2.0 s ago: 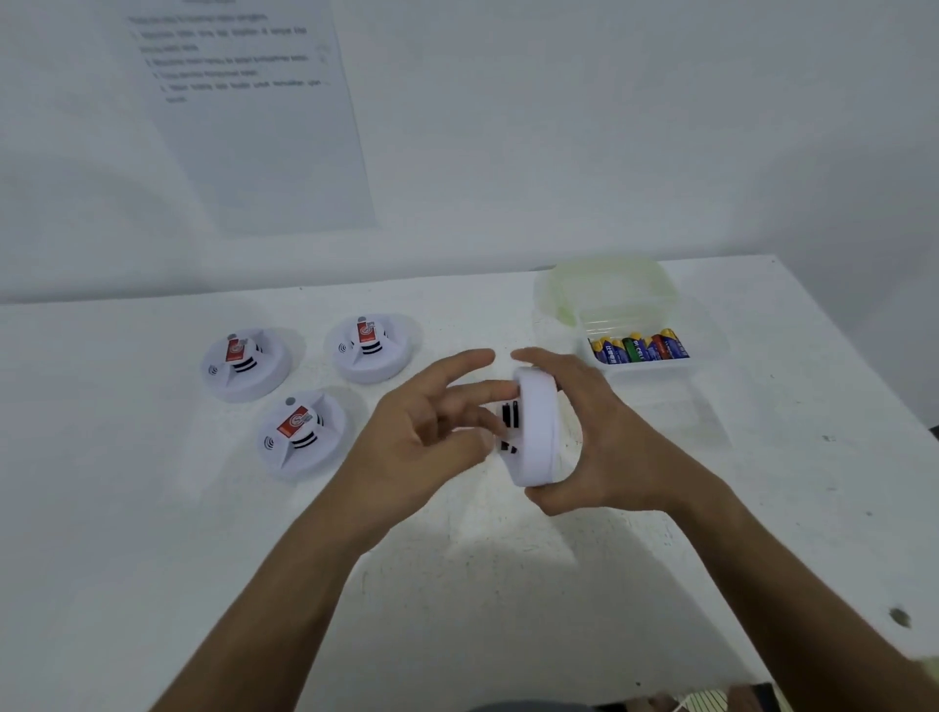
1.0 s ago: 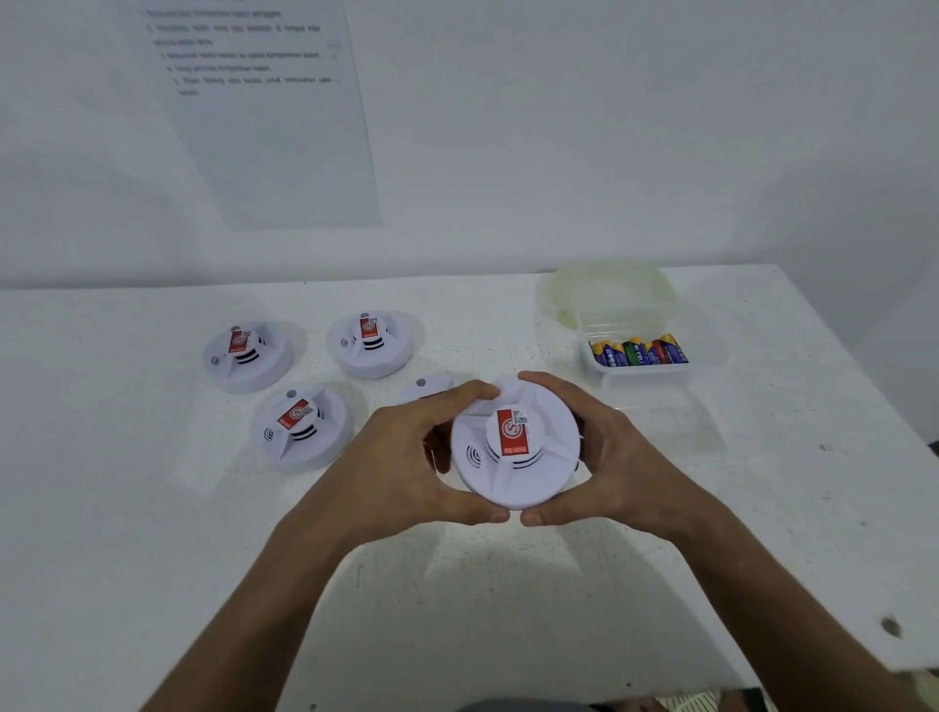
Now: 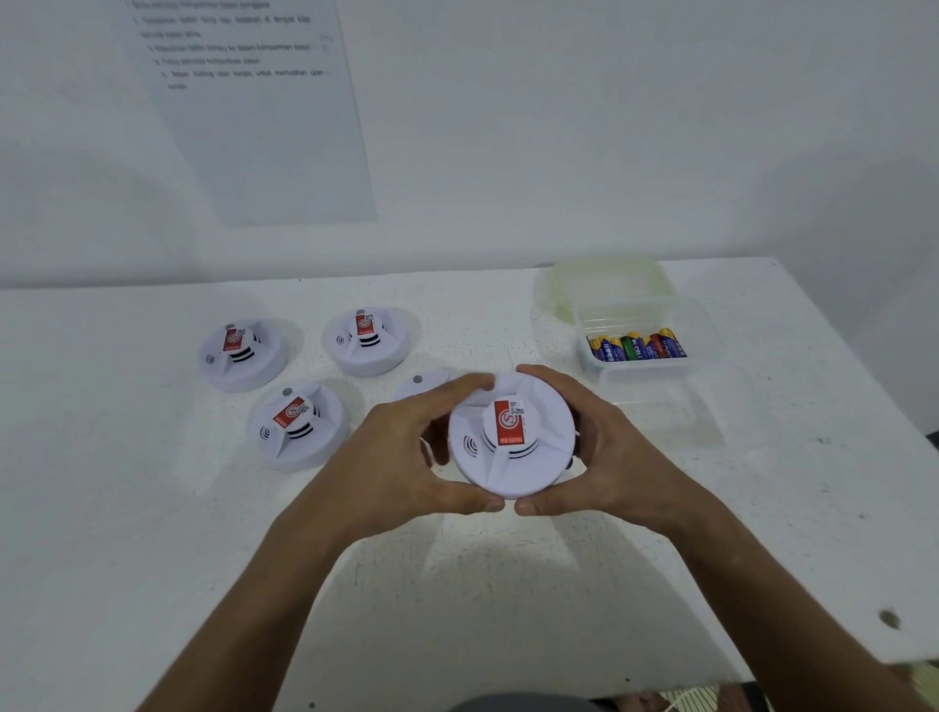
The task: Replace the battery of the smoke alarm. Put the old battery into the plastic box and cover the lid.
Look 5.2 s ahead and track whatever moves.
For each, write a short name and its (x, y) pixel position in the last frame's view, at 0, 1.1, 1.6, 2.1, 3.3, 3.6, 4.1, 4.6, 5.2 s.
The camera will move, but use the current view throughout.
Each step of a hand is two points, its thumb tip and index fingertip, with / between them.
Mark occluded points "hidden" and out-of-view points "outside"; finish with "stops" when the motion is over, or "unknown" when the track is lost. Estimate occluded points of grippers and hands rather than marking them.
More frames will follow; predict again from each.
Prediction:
white round smoke alarm: (511, 435) (515, 429) (512, 426) (510, 422) (485, 327) (483, 328) (505, 331) stops
large translucent green-rimmed lid: (610, 288) (610, 288) (610, 288) (610, 288) (610, 288) (610, 288) (610, 288) (609, 279) (680, 242)
left hand: (509, 501)/(499, 377) (508, 487)/(500, 378) (508, 485)/(499, 375) (504, 480)/(497, 375) (482, 370)/(471, 328) (460, 364)/(450, 340) (598, 256)/(583, 226) (590, 283)/(555, 260) (665, 231)/(611, 192)
right hand: (516, 505)/(513, 377) (517, 499)/(518, 376) (517, 495)/(517, 373) (513, 487)/(515, 374) (487, 378)/(501, 329) (496, 370)/(506, 328) (642, 268)/(662, 223) (647, 275)/(653, 253) (737, 257)/(755, 211)

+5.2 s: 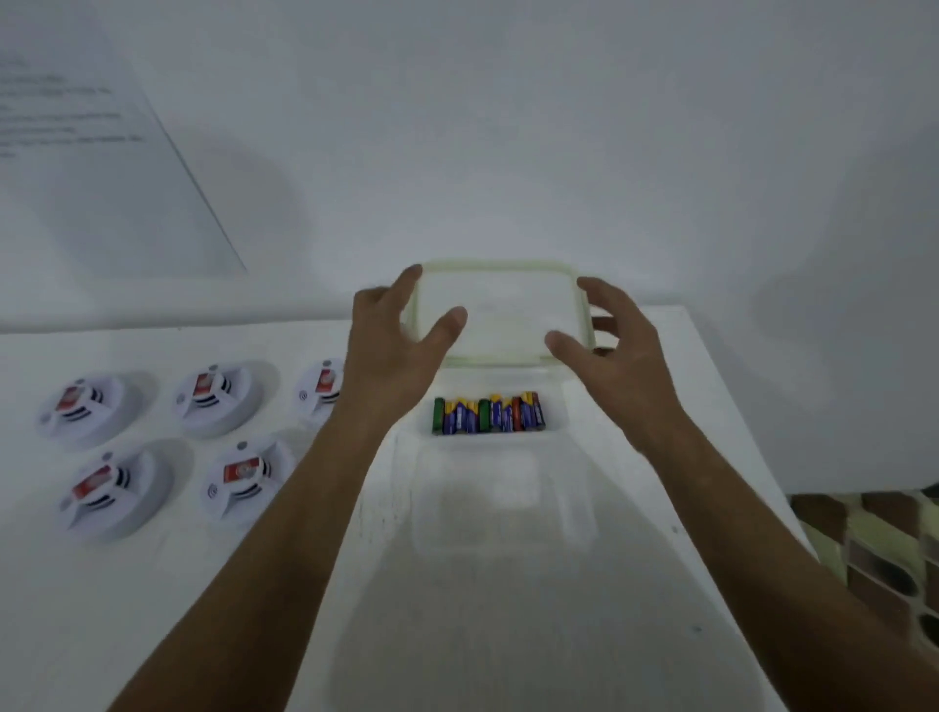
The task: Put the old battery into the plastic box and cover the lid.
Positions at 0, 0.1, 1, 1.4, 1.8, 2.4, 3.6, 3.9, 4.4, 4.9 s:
large translucent green-rimmed lid: (499, 313) (506, 389) (531, 557) (534, 566) (540, 563) (541, 565) (527, 563) stops
small translucent green-rimmed lid: hidden (478, 338) (478, 338) (478, 338) (478, 338) (478, 338) (478, 338) (478, 338) (475, 342) (484, 312)
left hand: (460, 307)/(417, 261) (462, 390)/(416, 338) (488, 569)/(438, 504) (526, 692)/(500, 476) (521, 666)/(512, 481) (517, 666)/(514, 485) (468, 449)/(447, 405) (461, 310)/(441, 288) (454, 335)/(416, 339) (450, 301)/(412, 288)
right hand: (553, 333)/(581, 280) (554, 409)/(585, 347) (562, 604)/(609, 483) (567, 700)/(560, 473) (563, 663)/(552, 485) (567, 658)/(555, 480) (565, 489)/(576, 395) (506, 336)/(523, 285) (498, 344)/(519, 305) (523, 316)/(548, 252)

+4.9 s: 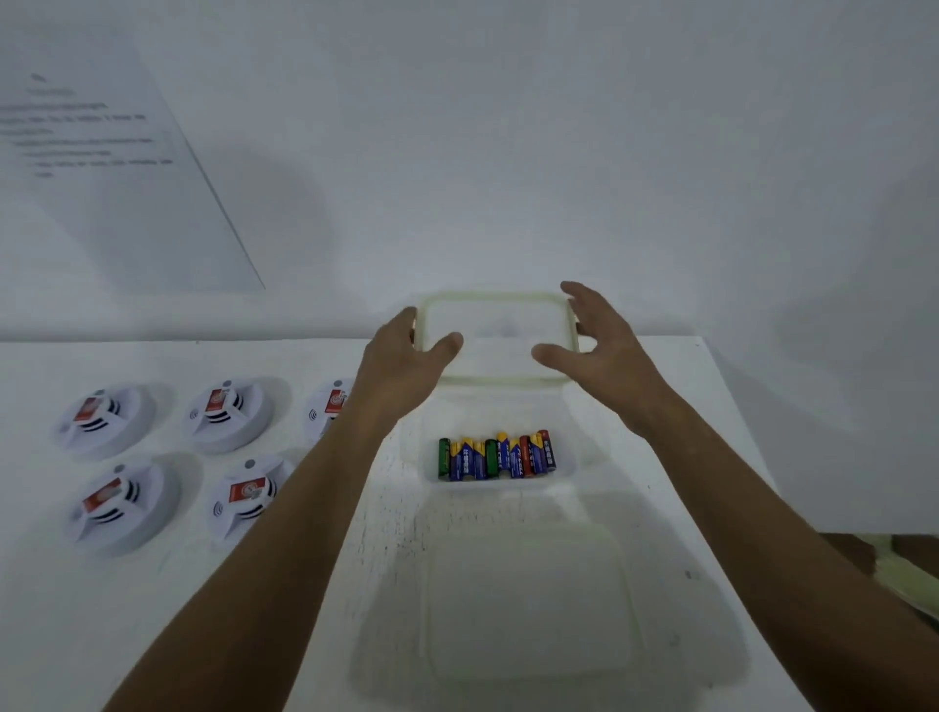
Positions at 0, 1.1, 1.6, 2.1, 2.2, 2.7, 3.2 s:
small translucent green-rimmed lid: (496, 338) (506, 442) (508, 435) (508, 438) (504, 440) (503, 443) (503, 471)
left hand: (461, 327)/(424, 311) (486, 510)/(468, 384) (482, 491)/(490, 367) (504, 490)/(453, 359) (503, 455)/(443, 357) (479, 422)/(451, 373) (505, 684)/(447, 557)
right hand: (534, 345)/(562, 280) (525, 509)/(517, 378) (525, 492)/(516, 365) (519, 492)/(552, 364) (523, 492)/(556, 369) (529, 453)/(552, 380) (581, 668)/(594, 541)

